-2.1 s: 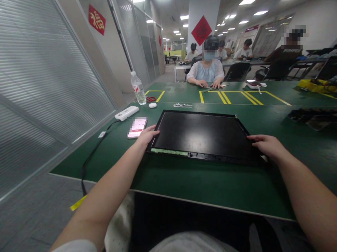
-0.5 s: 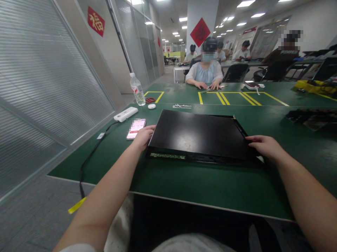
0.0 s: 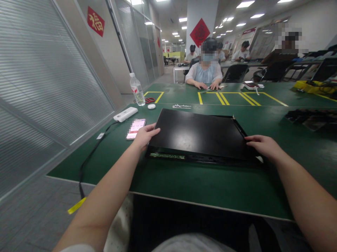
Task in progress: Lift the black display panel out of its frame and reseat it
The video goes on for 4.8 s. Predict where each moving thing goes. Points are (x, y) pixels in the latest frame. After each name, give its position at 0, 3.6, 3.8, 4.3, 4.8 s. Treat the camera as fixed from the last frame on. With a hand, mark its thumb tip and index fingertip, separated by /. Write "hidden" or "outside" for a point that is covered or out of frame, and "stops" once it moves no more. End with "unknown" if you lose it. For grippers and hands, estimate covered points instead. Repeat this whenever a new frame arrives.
black display panel: (197, 132) (280, 125) (281, 123) (261, 115) (231, 123)
left hand: (163, 130)/(160, 125) (161, 136)/(162, 132) (161, 136)/(162, 132) (160, 130)/(159, 125) (152, 121)/(158, 123)
right hand: (246, 144)/(244, 140) (282, 138)/(291, 135) (285, 135)/(293, 133) (287, 129)/(294, 125) unknown

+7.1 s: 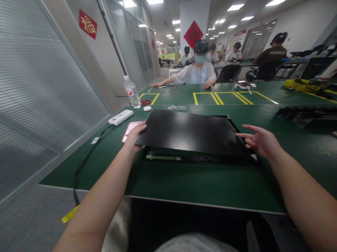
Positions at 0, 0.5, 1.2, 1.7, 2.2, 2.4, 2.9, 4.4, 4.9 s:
black display panel: (189, 132) (192, 132) (195, 135) stops
left hand: (148, 126)/(149, 122) (151, 128)/(151, 123) (157, 132)/(155, 129) (155, 134)/(153, 126) (157, 135)/(156, 128) (157, 135)/(157, 129) (156, 134)/(154, 127) stops
right hand: (247, 127)/(242, 126) (247, 128)/(244, 127) (247, 128)/(245, 127) (244, 128)/(243, 128) (236, 133)/(236, 130) (237, 134)/(237, 129) (240, 132)/(240, 126) (239, 136)/(239, 132) (238, 136)/(239, 133)

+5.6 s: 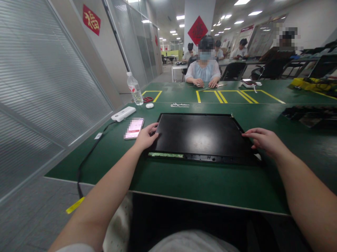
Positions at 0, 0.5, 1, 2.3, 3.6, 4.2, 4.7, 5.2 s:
black display panel: (199, 134) (199, 134) (198, 134) (199, 135) (200, 131) (200, 130) (200, 130) (201, 127)
left hand: (160, 135)/(160, 124) (160, 136)/(160, 126) (160, 136)/(160, 127) (155, 134)/(155, 132) (159, 128)/(153, 123) (159, 125)/(159, 123) (160, 125)/(160, 122) (159, 126)/(159, 119)

